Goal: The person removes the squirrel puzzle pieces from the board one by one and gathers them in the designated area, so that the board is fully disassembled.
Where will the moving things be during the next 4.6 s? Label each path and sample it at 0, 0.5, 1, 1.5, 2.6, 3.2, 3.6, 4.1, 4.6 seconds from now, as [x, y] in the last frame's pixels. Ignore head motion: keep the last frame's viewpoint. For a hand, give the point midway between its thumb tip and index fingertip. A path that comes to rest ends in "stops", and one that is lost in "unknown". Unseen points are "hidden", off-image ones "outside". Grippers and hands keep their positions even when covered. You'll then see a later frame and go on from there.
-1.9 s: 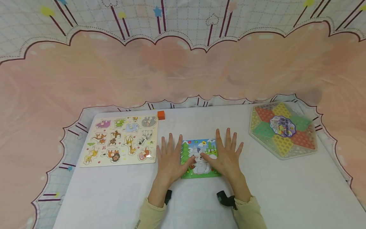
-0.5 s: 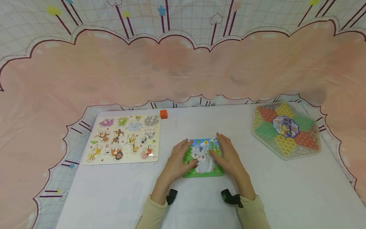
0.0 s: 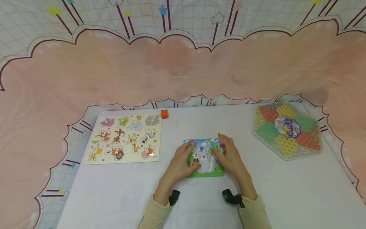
left hand: [195, 154] [194, 159] [197, 164] stops

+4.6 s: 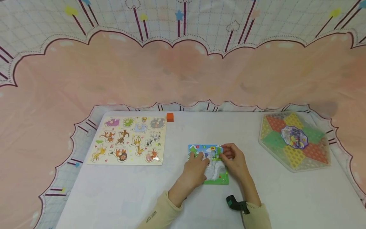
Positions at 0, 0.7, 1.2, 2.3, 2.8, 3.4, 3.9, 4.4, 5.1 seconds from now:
jigsaw corner piece with sky and small trees: [217, 151] [219, 150] [219, 148] [223, 115] stops
right hand: [217, 151] [219, 149] [219, 145] [223, 114] [223, 114] [223, 115] [224, 114] [213, 139] [206, 147]

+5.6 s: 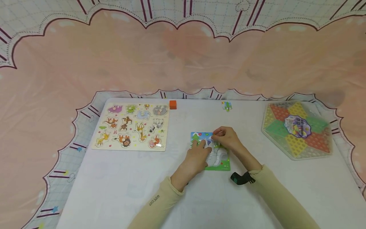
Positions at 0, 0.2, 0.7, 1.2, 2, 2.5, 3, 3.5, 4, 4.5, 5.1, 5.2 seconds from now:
blue jigsaw piece with squirrel ear: [209, 138] [209, 138] [209, 138] [209, 138] [209, 139] [210, 121] [213, 108] [211, 109] [213, 107] stops
right hand: [209, 135] [208, 136] [208, 132] [208, 131] [210, 136] [211, 119] [214, 107] [210, 109] [211, 108] stops

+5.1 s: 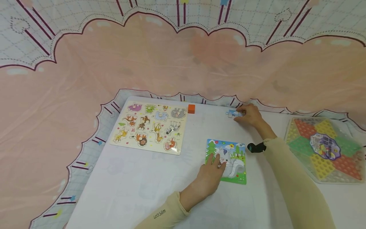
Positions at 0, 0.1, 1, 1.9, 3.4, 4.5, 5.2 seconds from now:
jigsaw corner piece with green pine tree: [213, 147] [213, 147] [213, 147] [214, 148] [221, 117] [219, 112] [220, 113]
right hand: [232, 115] [232, 115] [218, 145] [217, 140] [219, 113] [218, 109] [226, 120]

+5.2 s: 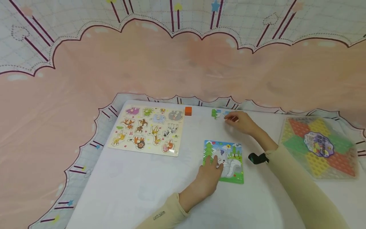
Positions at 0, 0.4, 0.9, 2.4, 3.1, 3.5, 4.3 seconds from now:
jigsaw piece with squirrel tail: [235, 163] [236, 162] [236, 161] [243, 126] stops
right hand: [222, 120] [234, 159] [234, 161] [245, 123] stops

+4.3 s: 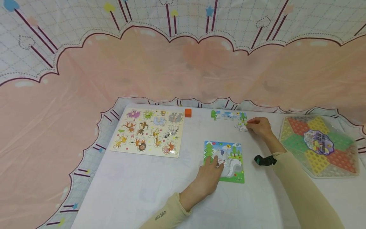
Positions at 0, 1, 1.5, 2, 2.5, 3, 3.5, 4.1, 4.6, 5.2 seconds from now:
right hand: [243, 124] [238, 117] [238, 117] [241, 120] [243, 122] [242, 127] [242, 128] [243, 128] [241, 127] [219, 155]

